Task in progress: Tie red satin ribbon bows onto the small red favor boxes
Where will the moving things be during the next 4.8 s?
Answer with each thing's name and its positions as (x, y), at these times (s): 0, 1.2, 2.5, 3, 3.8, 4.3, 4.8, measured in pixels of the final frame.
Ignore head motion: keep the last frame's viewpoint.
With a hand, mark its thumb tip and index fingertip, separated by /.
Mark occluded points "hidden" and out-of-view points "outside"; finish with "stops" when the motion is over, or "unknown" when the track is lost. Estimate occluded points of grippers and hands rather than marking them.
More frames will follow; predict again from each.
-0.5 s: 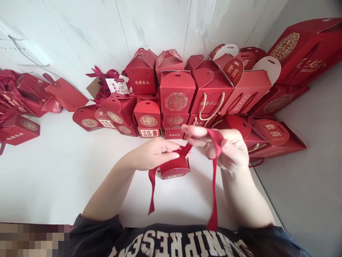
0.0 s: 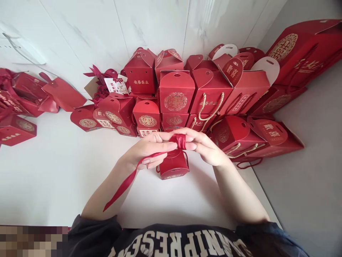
red satin ribbon: (179, 141) (180, 136) (186, 137) (224, 122) (180, 159) (207, 191) (210, 195)
left hand: (178, 147)/(190, 142) (178, 140)/(190, 135) (172, 132)/(177, 143) (147, 124)/(155, 133) (177, 157)/(168, 164) (162, 165)/(152, 168) (153, 165)/(145, 171)
right hand: (184, 143)/(172, 139) (188, 137)/(176, 138) (214, 139)/(200, 151) unknown

